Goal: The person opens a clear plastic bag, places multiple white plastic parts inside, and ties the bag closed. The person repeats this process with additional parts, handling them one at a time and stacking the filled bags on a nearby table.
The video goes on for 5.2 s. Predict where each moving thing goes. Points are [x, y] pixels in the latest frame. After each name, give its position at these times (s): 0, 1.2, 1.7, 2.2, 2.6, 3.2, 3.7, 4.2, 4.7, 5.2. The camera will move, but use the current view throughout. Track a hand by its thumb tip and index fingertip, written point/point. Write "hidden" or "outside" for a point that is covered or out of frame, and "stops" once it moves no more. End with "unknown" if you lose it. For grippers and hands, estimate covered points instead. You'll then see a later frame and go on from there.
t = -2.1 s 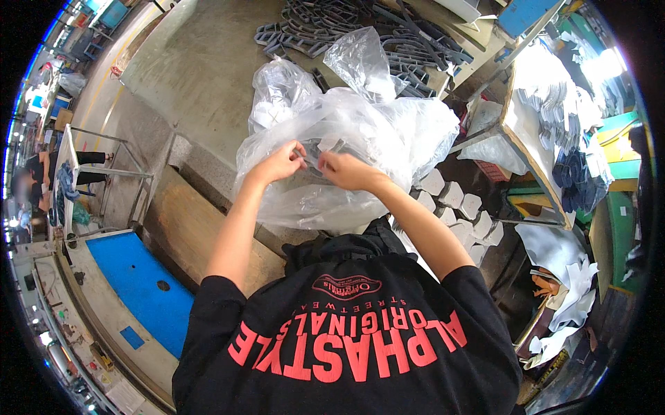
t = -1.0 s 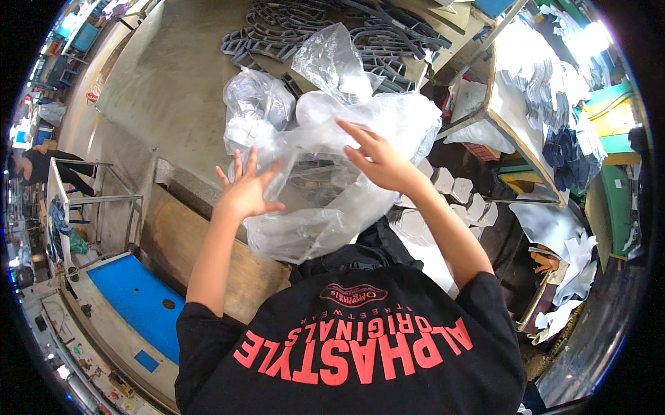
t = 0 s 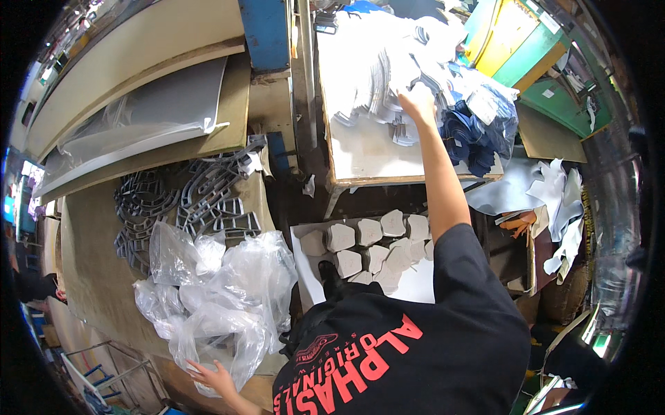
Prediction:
stack of white curved pieces: [407, 75] [284, 211] [189, 411] [189, 378] [194, 355] [198, 326] [201, 325] [207, 311] [185, 310] [190, 241]
stack of white curved pieces: hidden hidden hidden hidden [412, 74] [420, 77] [422, 82] [420, 85] [416, 79] [417, 77]
left hand: [213, 365]/[183, 359] [201, 376]/[194, 355] [194, 388]/[183, 360] [205, 387]/[207, 393] [206, 369]/[211, 376] [208, 348]/[212, 356] [211, 343]/[216, 352] [216, 332]/[224, 343] [189, 312]/[194, 316] [180, 266]/[185, 269]
right hand: [397, 88]/[411, 88] [479, 283]/[392, 267] outside/[228, 412] [333, 189]/[346, 179] [387, 98]/[410, 95] [426, 88]/[429, 89] [423, 94]/[429, 85] [431, 91]/[426, 92] [427, 81]/[423, 81] [425, 78]/[428, 75]

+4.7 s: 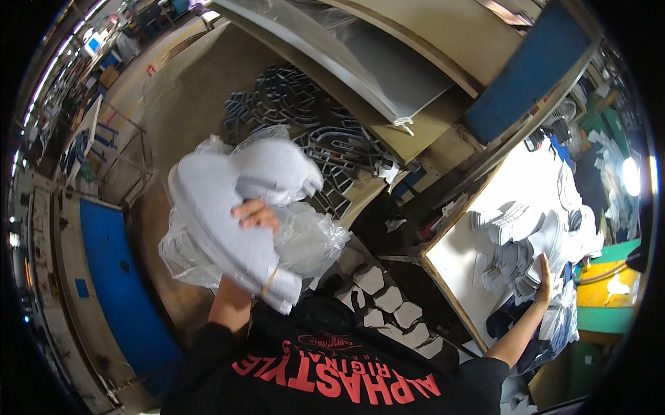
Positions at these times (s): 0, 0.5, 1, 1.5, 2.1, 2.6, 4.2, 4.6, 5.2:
large clear plastic bag: [192, 254] [192, 254] [192, 254] [192, 254] [192, 254] [207, 248] [194, 248] stops
stack of white curved pieces: [234, 207] [288, 162] stops
stack of white curved pieces: [540, 249] [543, 250] [545, 265] [267, 268] [183, 251] [183, 194] [202, 240] stops
left hand: [232, 209]/[232, 216] [260, 169]/[260, 172] [280, 217]/[296, 210] [241, 307]/[273, 246] [176, 271]/[183, 237] [188, 248]/[189, 231] [138, 248]/[145, 215] [137, 232]/[138, 209] [125, 238]/[127, 221]
right hand: [545, 259]/[542, 256] [546, 257]/[550, 256] [549, 298]/[545, 277] [292, 336]/[340, 252] [197, 299]/[205, 240] [178, 225]/[204, 192] [266, 281]/[267, 267] [511, 266]/[514, 266] [521, 265]/[527, 269]

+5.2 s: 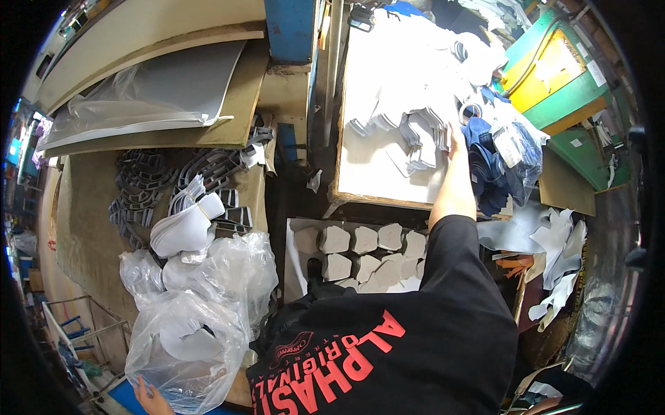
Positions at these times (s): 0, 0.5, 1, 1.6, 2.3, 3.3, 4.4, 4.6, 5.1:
large clear plastic bag: [187, 348] [187, 351] [193, 352] [199, 351] [203, 321] [195, 337] [192, 346] [186, 348] [181, 351]
stack of white curved pieces: [393, 102] [393, 102] [396, 76] [417, 77] [107, 270] [178, 357] [182, 341] stops
left hand: [148, 388]/[137, 375] [146, 384]/[134, 370] [155, 393]/[146, 378] [162, 396]/[145, 383] [158, 390]/[138, 367] [156, 405]/[125, 382] [140, 402]/[115, 381] [140, 399]/[117, 383] [140, 382]/[118, 370]
right hand: [439, 123]/[449, 122] [431, 102]/[444, 95] [376, 103]/[398, 84] [418, 102]/[427, 97] [214, 342]/[180, 326] [204, 355]/[180, 346] [242, 318]/[232, 313] [387, 143]/[383, 138] [424, 137]/[431, 144]

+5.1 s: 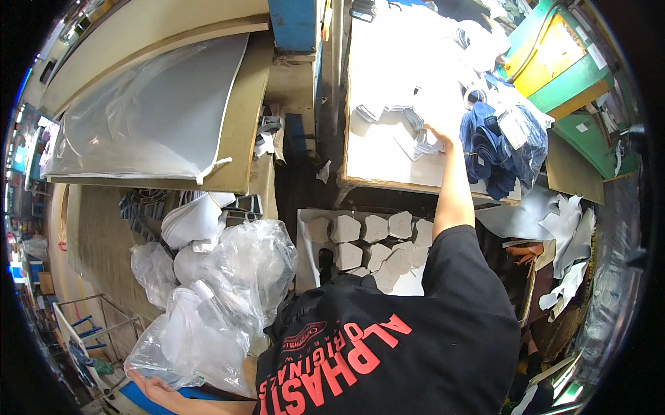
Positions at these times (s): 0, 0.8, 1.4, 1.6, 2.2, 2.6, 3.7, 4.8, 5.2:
large clear plastic bag: [192, 342] [192, 343] [197, 345] [199, 348] [197, 356] [206, 392] [188, 371] [201, 349] [209, 337]
stack of white curved pieces: [374, 93] [384, 87] [385, 78] [404, 86] [223, 237] [148, 343] [193, 355] [202, 347] [202, 347]
left hand: [150, 373]/[128, 362] [153, 372]/[131, 363] [170, 383]/[146, 370] [172, 387]/[147, 374] [158, 386]/[131, 362] [161, 393]/[135, 366] [166, 398]/[134, 373] [175, 371]/[151, 353] [194, 339]/[167, 321]
right hand: [430, 123]/[438, 130] [376, 90]/[391, 87] [375, 90]/[388, 86] [413, 72]/[410, 81] [386, 236]/[304, 117] [225, 370]/[182, 351] [236, 359]/[192, 330] [259, 271]/[248, 267] [406, 150]/[419, 149]

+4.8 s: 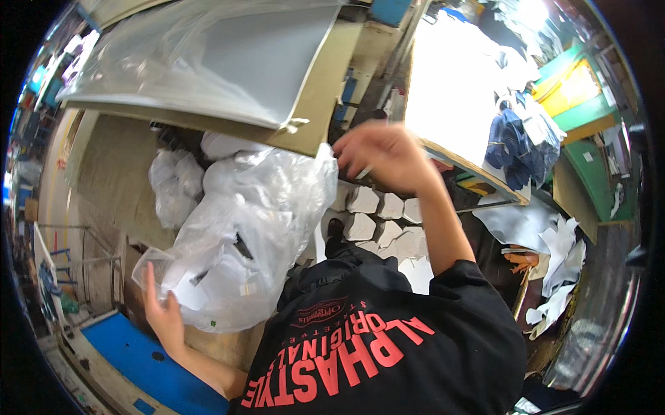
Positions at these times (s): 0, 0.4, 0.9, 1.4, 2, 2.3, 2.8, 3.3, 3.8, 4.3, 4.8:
large clear plastic bag: [213, 270] [217, 266] [217, 268] [209, 278] [218, 274] [204, 288] [186, 295] [194, 305] [193, 308] [198, 318] [208, 305]
stack of white curved pieces: [229, 145] [229, 145] [229, 145] [247, 127] [218, 143] [191, 123] [257, 170] [111, 325] [177, 315] [197, 301] [197, 301]
small white paper label: hidden hidden [445, 134] [292, 104] [298, 109] [304, 114] [255, 206] [207, 332] [220, 311] [232, 263] [201, 254]
left hand: [170, 294]/[149, 263] [198, 266]/[174, 236] [186, 307]/[148, 280] [186, 344]/[139, 330] [189, 350]/[147, 327] [171, 339]/[134, 309] [166, 329]/[128, 297] [167, 327]/[134, 290] [159, 337]/[125, 308] [167, 339]/[133, 308] [160, 351]/[128, 313]
right hand: [356, 151]/[342, 147] [443, 133]/[453, 136] [444, 126]/[457, 122] [296, 116]/[286, 99] [242, 135]/[240, 129] [257, 81]/[261, 61] [414, 126]/[377, 75] [225, 318]/[149, 304] [235, 309]/[217, 299] [242, 271]/[227, 247] [219, 257]/[212, 241]

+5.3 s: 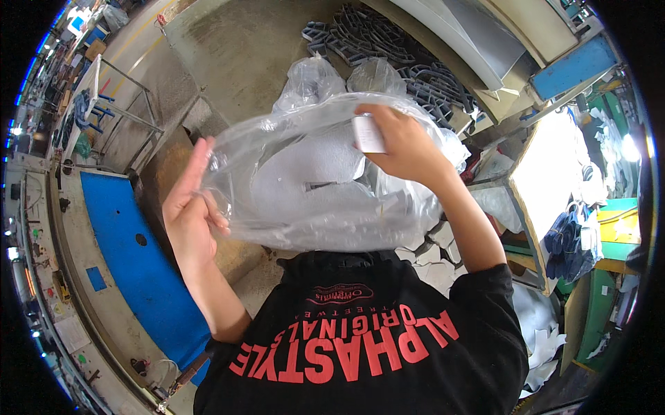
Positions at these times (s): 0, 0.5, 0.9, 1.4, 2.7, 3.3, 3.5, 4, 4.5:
large clear plastic bag: [322, 176] [349, 194] [359, 193] [359, 193] [360, 187] [336, 194] [361, 163] [336, 176] [354, 185]
small white paper label: [369, 134] [398, 161] [397, 155] [395, 157] [346, 126] stops
left hand: [205, 204]/[203, 145] [366, 212]/[388, 197] [359, 156]/[366, 156] [360, 155]/[366, 150] [246, 229]/[247, 221] [235, 204]/[251, 200] [217, 222]/[218, 200] [230, 209]/[235, 177] [302, 191]/[286, 182]
right hand: [369, 152]/[366, 115] [406, 171]/[405, 146] [400, 172]/[408, 144] [393, 173]/[404, 149] [456, 184]/[449, 178] [393, 186]/[401, 200] [469, 113]/[456, 136] [412, 68]/[403, 81] [365, 148]/[371, 142]

